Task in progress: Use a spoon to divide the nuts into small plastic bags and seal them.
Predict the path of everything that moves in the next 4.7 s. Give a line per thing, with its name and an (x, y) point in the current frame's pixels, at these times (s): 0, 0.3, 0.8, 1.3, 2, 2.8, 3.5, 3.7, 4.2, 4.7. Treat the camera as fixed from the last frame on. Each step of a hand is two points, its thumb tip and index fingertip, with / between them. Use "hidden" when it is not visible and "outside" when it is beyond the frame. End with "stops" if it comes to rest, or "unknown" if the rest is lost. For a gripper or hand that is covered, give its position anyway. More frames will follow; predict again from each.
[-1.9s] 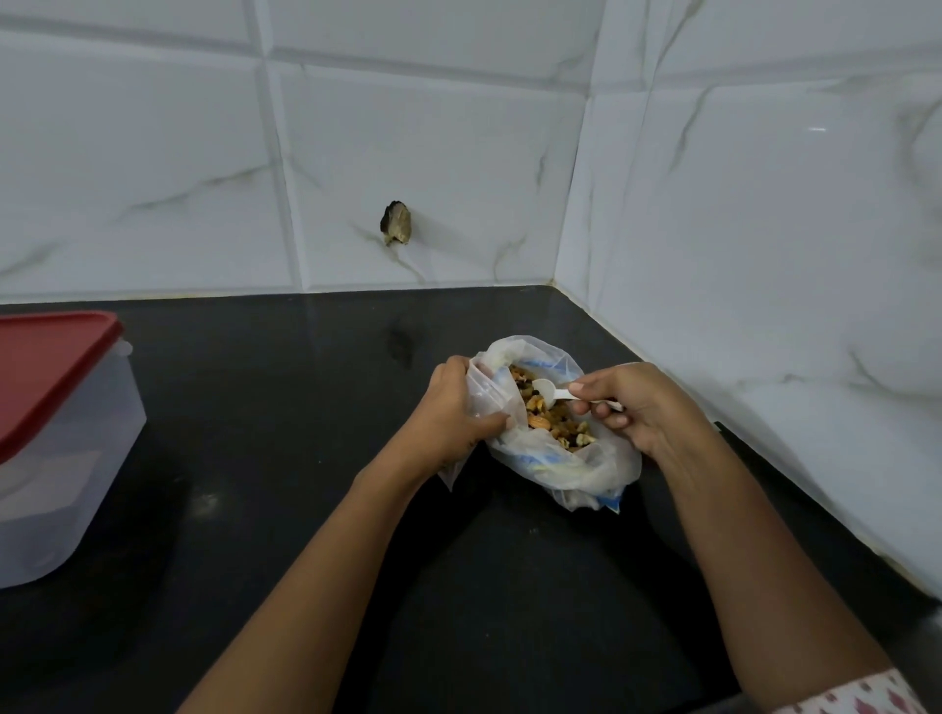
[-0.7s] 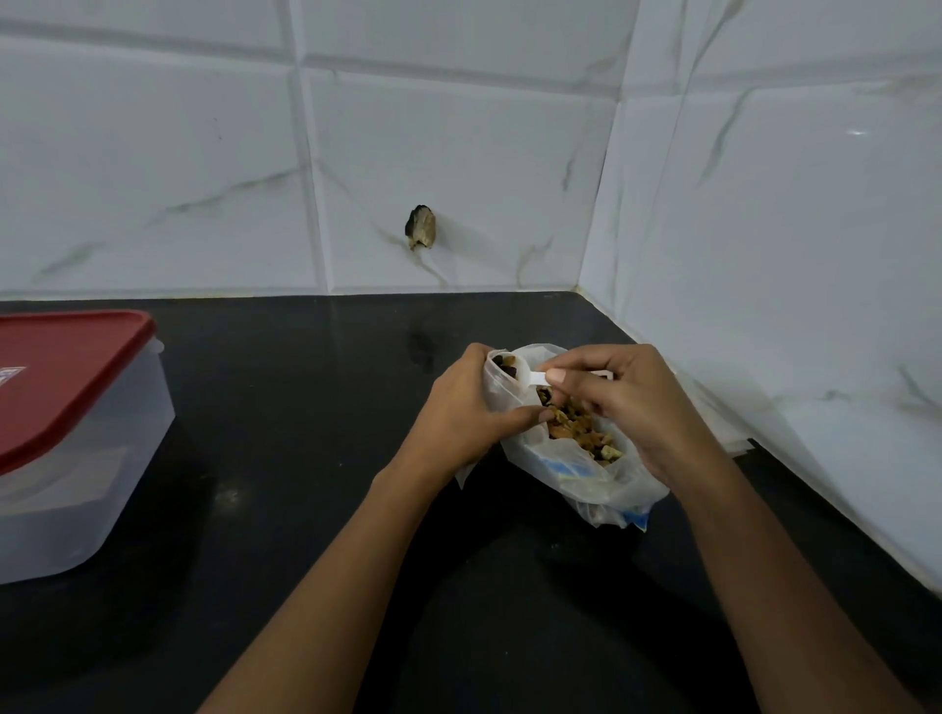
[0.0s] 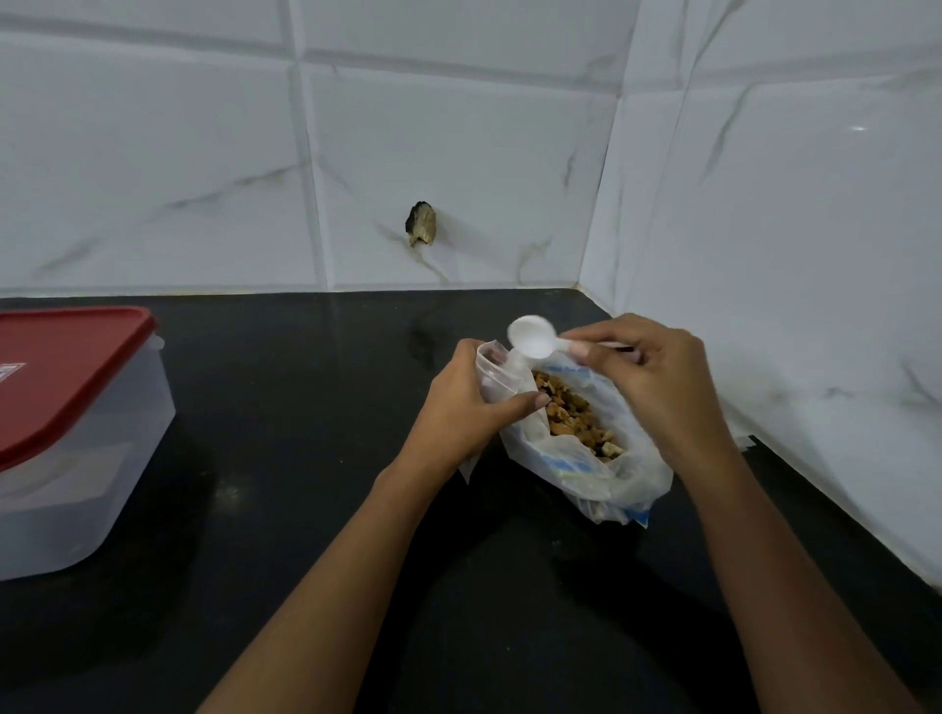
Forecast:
white plastic measuring spoon: (564, 345) (608, 388) (585, 401) (575, 403) (594, 401) (598, 366) (535, 380) (529, 364) (591, 349) (570, 404)
left hand: (546, 391)/(505, 346) (542, 415)/(508, 364) (542, 419)/(505, 369) (540, 418)/(504, 366) (546, 408)/(513, 363) (564, 422)/(521, 364) (558, 401)/(513, 348) (550, 390)/(509, 346) (543, 385)/(510, 349) (542, 382)/(493, 336)
right hand: (573, 343)/(562, 330) (624, 355)/(611, 364) (602, 376)/(583, 380) (586, 383)/(570, 383) (603, 401)/(599, 401) (605, 364)/(596, 365) (542, 374)/(527, 369) (551, 366)/(532, 357) (603, 340)/(590, 328) (570, 360)/(578, 368)

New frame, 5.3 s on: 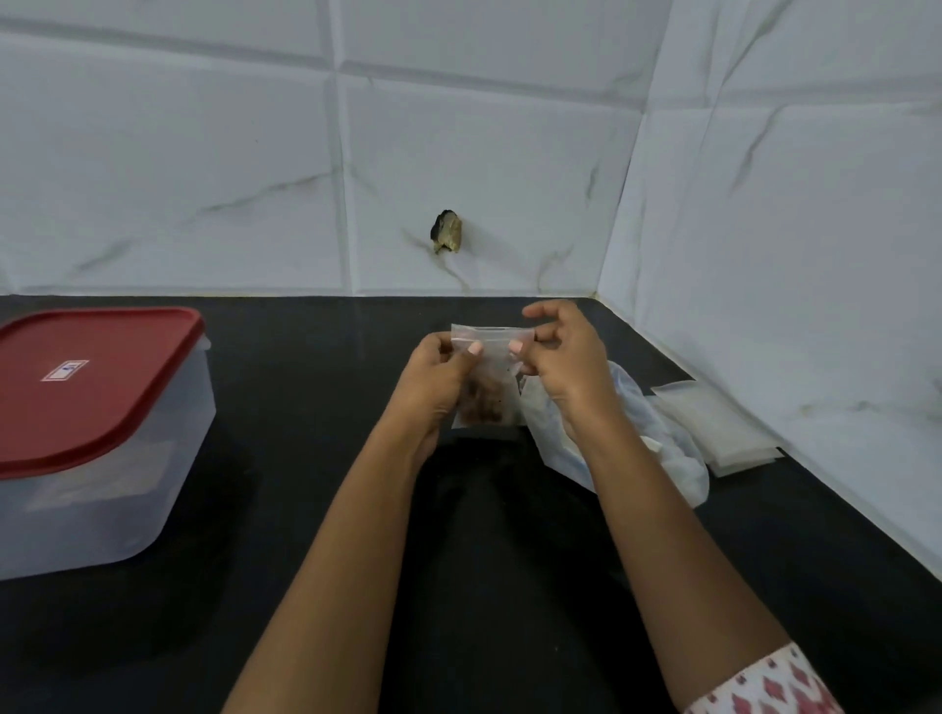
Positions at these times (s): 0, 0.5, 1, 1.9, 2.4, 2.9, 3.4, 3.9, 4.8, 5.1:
small clear zip bag: (487, 378) (478, 383) (485, 385) (478, 390) (420, 379) (316, 398) (311, 401) (310, 403) (293, 409) (293, 409)
left hand: (481, 340)/(477, 339) (466, 334)/(470, 340) (465, 338)/(473, 342) (454, 342)/(464, 351) (389, 326)/(401, 336) (266, 345)/(261, 343) (272, 372)/(259, 346) (278, 378)/(287, 389) (639, 339)/(604, 288) (696, 403)/(679, 344)
right hand: (512, 343)/(519, 315) (501, 346)/(519, 311) (498, 344)/(501, 344) (495, 359)/(502, 352) (456, 344)/(451, 321) (343, 359)/(352, 340) (319, 381)/(321, 367) (323, 390)/(318, 382) (698, 324)/(681, 300) (748, 397)/(724, 368)

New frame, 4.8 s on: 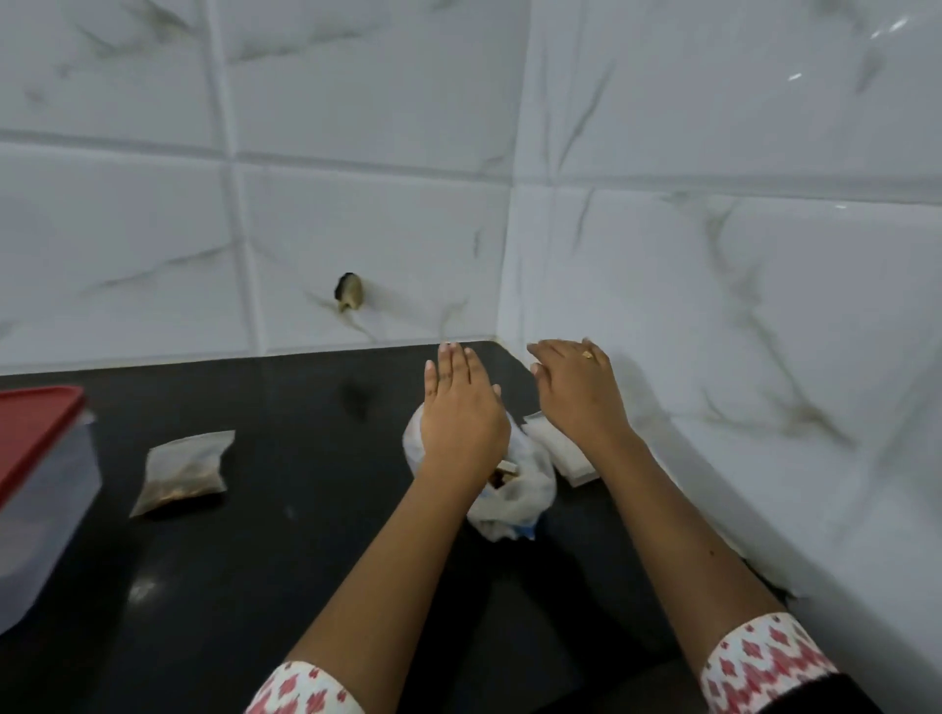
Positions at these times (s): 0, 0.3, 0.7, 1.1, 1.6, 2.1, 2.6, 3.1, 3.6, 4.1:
white plastic measuring spoon: (505, 467) (505, 467) (505, 467) (505, 467) (505, 467) (505, 467) (498, 459) (491, 451) (484, 431) (484, 439)
small clear zip bag: hidden hidden (563, 423) (568, 418) (469, 374) (418, 401) (403, 406) (418, 411) (403, 431) (399, 444)
left hand: (489, 378)/(462, 338) (549, 427)/(535, 378) (560, 436)/(533, 399) (559, 426)/(539, 392) (428, 358)/(437, 324) (453, 443)/(415, 347) (432, 413)/(421, 383) (452, 420)/(434, 376) (435, 438)/(413, 400) (439, 424)/(425, 412)
right hand: (539, 361)/(529, 342) (593, 417)/(576, 394) (590, 422)/(579, 390) (598, 421)/(588, 388) (489, 350)/(497, 320) (419, 373)/(426, 385) (407, 388)/(403, 366) (473, 439)/(483, 444) (484, 425)/(491, 421) (479, 421)/(478, 427)

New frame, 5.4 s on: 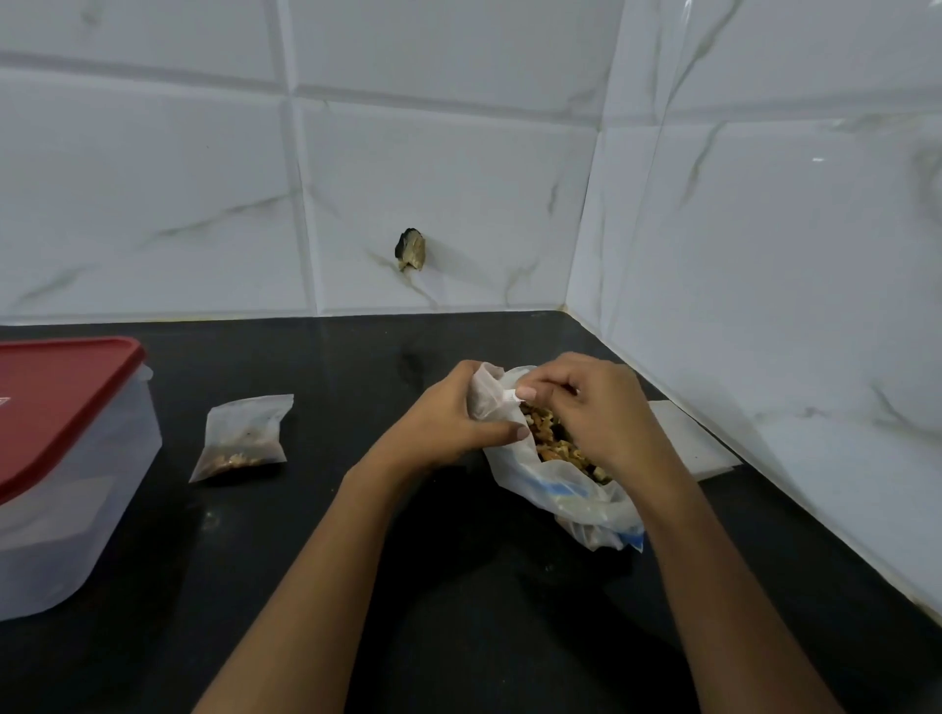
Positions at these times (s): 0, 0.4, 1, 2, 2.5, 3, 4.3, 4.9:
white plastic measuring spoon: (514, 395) (514, 380) (566, 410) (572, 422) (595, 401) (550, 388) (552, 422) (574, 417)
left hand: (527, 422)/(507, 368) (521, 398)/(499, 356) (512, 423)/(490, 374) (517, 408)/(490, 369) (539, 412)/(508, 359) (549, 424)/(516, 371) (503, 421)/(476, 382) (513, 411)/(482, 371)
right hand: (520, 379)/(508, 379) (542, 378)/(517, 366) (588, 401)/(578, 399) (578, 419)/(576, 426) (606, 399)/(596, 402) (559, 380)/(545, 383) (572, 405)/(551, 405) (582, 419)/(574, 421)

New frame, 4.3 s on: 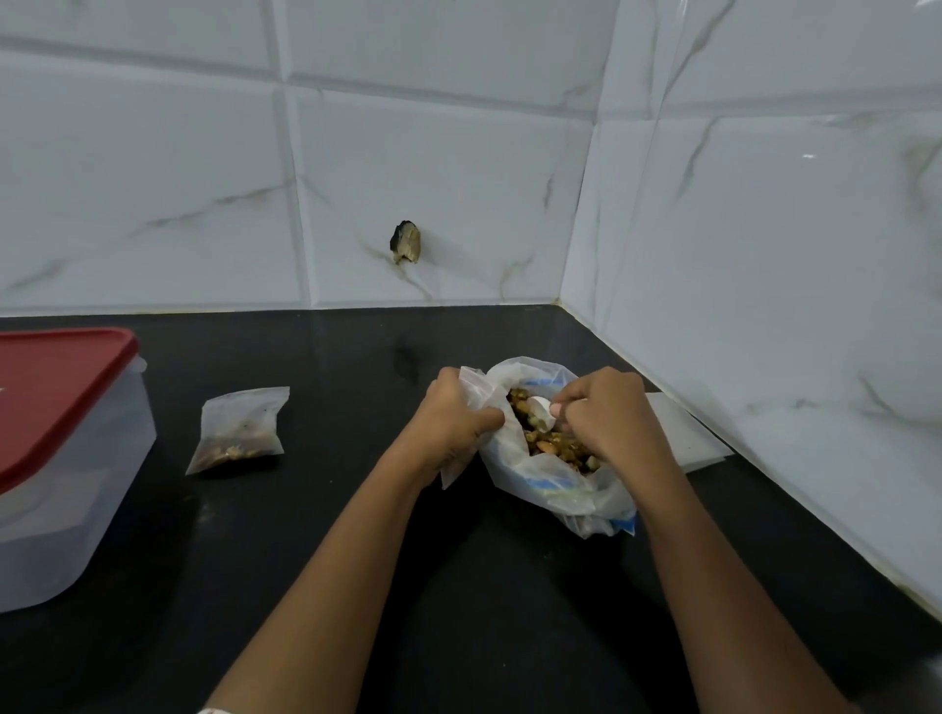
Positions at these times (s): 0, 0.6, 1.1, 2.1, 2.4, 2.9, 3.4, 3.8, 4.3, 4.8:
white plastic measuring spoon: (549, 414) (571, 408) (577, 365) (538, 352) (561, 408) (554, 431) stops
small clear zip bag: (475, 406) (477, 401) (489, 387) (478, 376) (479, 371) (449, 349) (445, 374) stops
left hand: (500, 413)/(473, 374) (511, 403)/(479, 363) (530, 402)/(493, 355) (524, 376)/(486, 339) (523, 378)/(478, 333) (494, 354)/(424, 311) (442, 331)/(438, 331) (440, 336)/(441, 332) (449, 333)/(447, 334) (441, 330)/(442, 339)
right hand: (569, 396)/(548, 396) (578, 410)/(571, 413) (589, 367)/(575, 366) (548, 347)/(536, 332) (583, 387)/(567, 393) (478, 335)/(468, 323) (494, 327)/(493, 312) (489, 339)/(492, 316) (490, 332)/(484, 333) (474, 332)/(470, 336)

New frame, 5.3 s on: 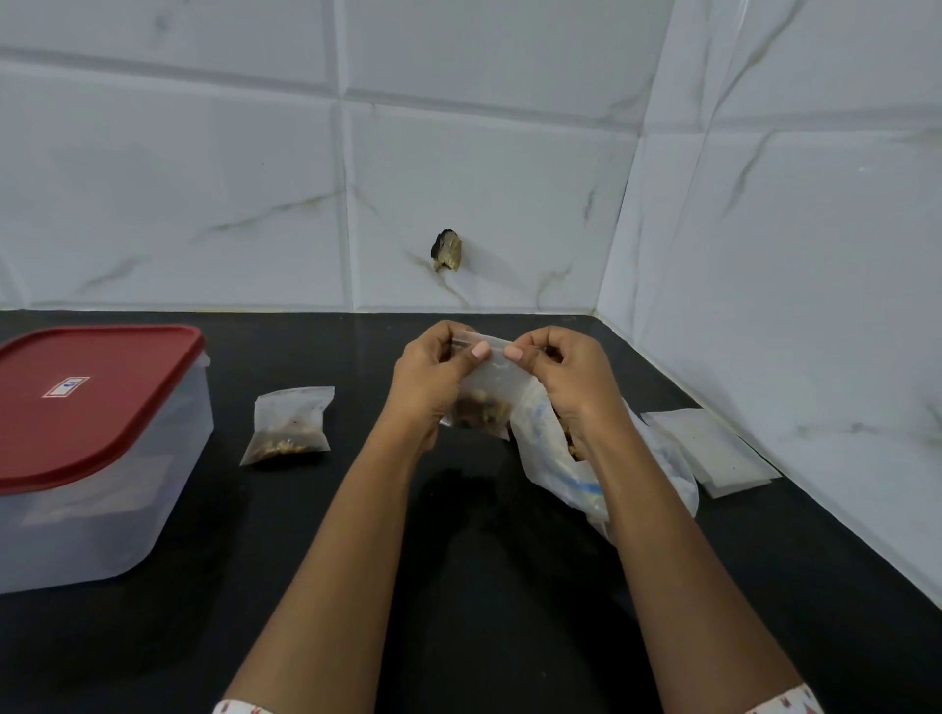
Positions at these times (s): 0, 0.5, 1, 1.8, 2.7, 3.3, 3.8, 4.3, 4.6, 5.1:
small clear zip bag: (484, 386) (483, 386) (469, 377) (318, 419) (296, 408) (276, 437) stops
small clear zip bag: hidden hidden hidden hidden hidden hidden hidden (700, 425) (705, 426) (679, 375)
left hand: (484, 343)/(485, 343) (476, 346)/(482, 355) (447, 334)/(450, 348) (251, 369)/(264, 384) (255, 399)/(226, 387) (365, 374)/(313, 321) (657, 371)/(619, 313) (716, 438)/(671, 383) (722, 438)/(678, 388) (641, 362)/(645, 319)
right hand: (506, 343)/(508, 349) (513, 342)/(517, 346) (503, 341)/(504, 337) (336, 376)/(324, 368) (296, 411)/(308, 372) (436, 362)/(447, 338) (700, 361)/(700, 321) (723, 442)/(715, 402) (742, 430)/(726, 396) (712, 372)/(731, 320)

